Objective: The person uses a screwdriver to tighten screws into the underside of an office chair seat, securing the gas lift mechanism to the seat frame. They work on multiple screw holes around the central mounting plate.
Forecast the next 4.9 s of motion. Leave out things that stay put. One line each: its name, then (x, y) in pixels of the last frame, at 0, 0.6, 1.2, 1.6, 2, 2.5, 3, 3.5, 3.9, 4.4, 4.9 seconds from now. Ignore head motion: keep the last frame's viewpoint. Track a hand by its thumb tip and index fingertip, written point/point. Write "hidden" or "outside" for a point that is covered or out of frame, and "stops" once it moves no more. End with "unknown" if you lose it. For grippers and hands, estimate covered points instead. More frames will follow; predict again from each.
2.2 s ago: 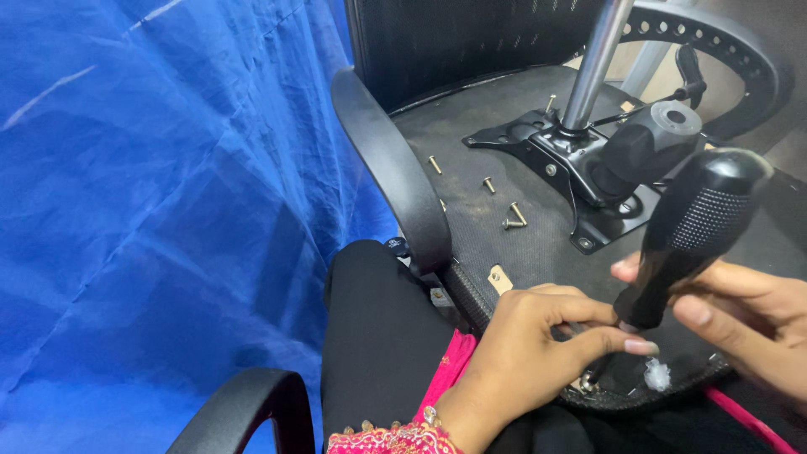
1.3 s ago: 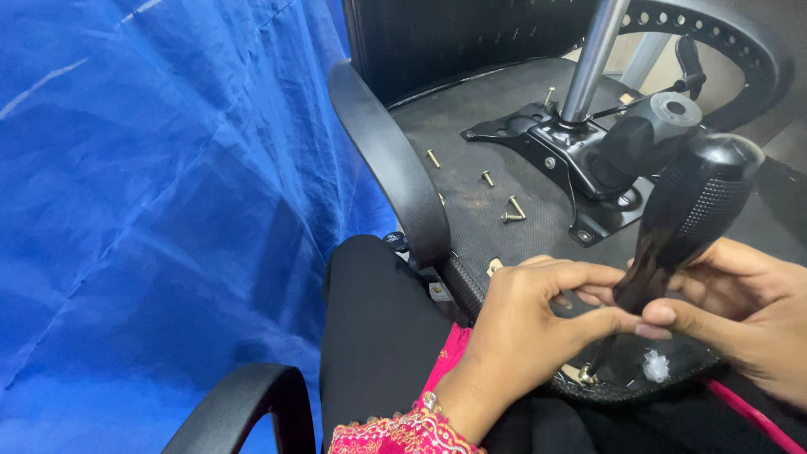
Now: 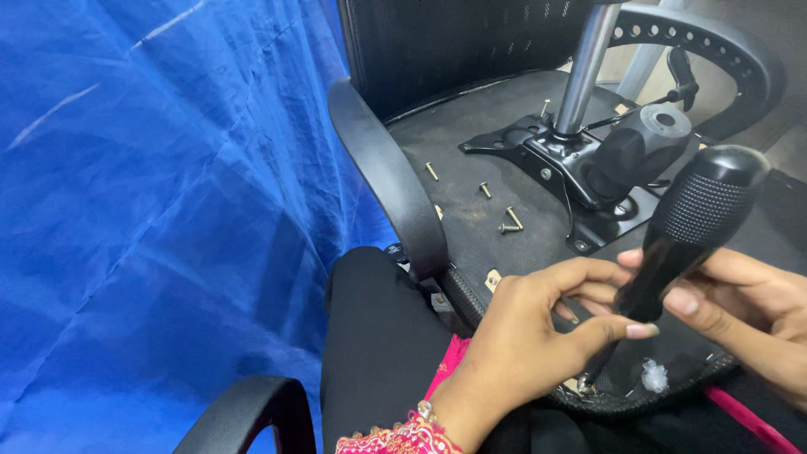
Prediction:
black-handled screwdriver: (673, 255) (681, 263) (688, 269) (684, 266) (687, 267) (678, 261) (655, 254) (686, 269) (676, 263) (664, 260) (643, 249)
left hand: (639, 329)/(632, 282) (654, 344)/(639, 303) (650, 354)/(635, 304) (631, 343)/(637, 294) (646, 346)/(627, 302) (640, 347)/(627, 301) (626, 339)/(622, 328) (643, 351)/(619, 334) (632, 353)/(621, 323) (635, 344)/(629, 325) (630, 333)/(615, 309)
right hand: (676, 299)/(638, 260) (693, 307)/(652, 267) (675, 331)/(654, 272) (675, 322)/(649, 274) (662, 329)/(652, 273) (661, 331)/(645, 271) (669, 317)/(632, 273) (657, 342)/(632, 281) (654, 335)/(641, 282) (670, 316)/(637, 275) (651, 321)/(634, 273)

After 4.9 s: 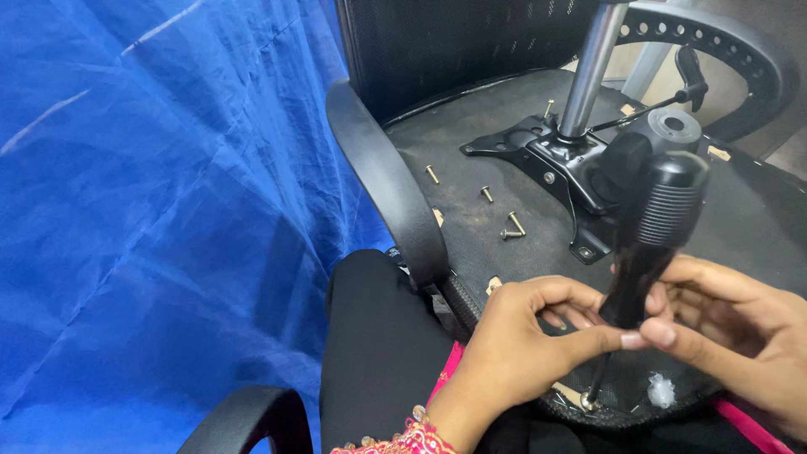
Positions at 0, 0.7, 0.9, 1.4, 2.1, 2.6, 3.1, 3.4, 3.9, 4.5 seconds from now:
black-handled screwdriver: (644, 256) (669, 268) (647, 251) (664, 263) (680, 268) (677, 273) (680, 269) (677, 278) (657, 259) (672, 273)
left hand: (630, 344)/(615, 319) (626, 350)/(618, 329) (619, 336)/(627, 316) (626, 347)/(623, 323) (632, 344)/(624, 323) (636, 361)/(625, 331) (642, 360)/(623, 339) (639, 362)/(624, 337) (620, 342)/(629, 324) (629, 375)/(620, 351)
right hand: (652, 329)/(635, 280) (649, 334)/(635, 276) (671, 309)/(639, 260) (659, 322)/(638, 268) (662, 341)/(641, 267) (652, 342)/(644, 271) (680, 319)/(639, 272) (660, 336)/(644, 279) (670, 327)/(635, 274) (662, 349)/(623, 293)

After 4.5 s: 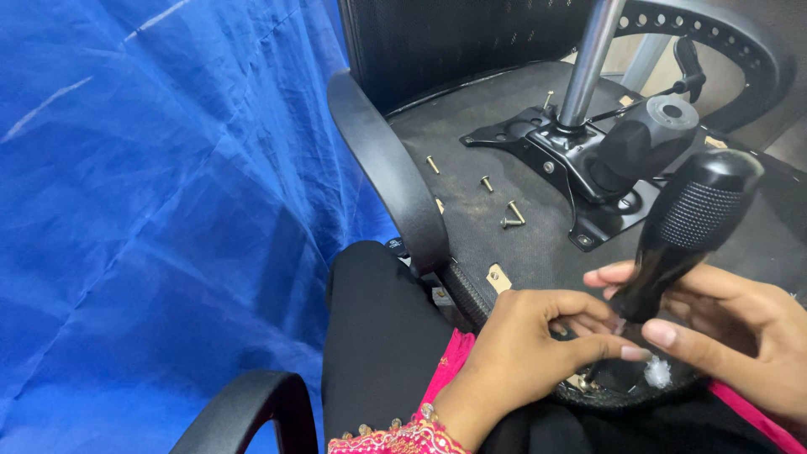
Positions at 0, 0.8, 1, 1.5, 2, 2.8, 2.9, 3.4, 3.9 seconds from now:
black-handled screwdriver: (668, 253) (661, 248) (654, 248) (687, 259) (676, 251) (653, 256) (659, 256) (651, 251) (667, 253)
left hand: (626, 351)/(617, 330) (627, 347)/(634, 334) (637, 369)/(624, 335) (622, 359)/(617, 336) (631, 378)/(614, 342) (612, 367)/(616, 354) (618, 376)/(610, 352) (620, 365)/(619, 351) (615, 364)/(611, 354)
right hand: (657, 328)/(620, 275) (660, 327)/(627, 270) (649, 328)/(626, 271) (646, 334)/(636, 273) (648, 329)/(622, 279) (649, 323)/(625, 270) (644, 330)/(627, 271) (686, 280)/(628, 266) (643, 328)/(623, 266)

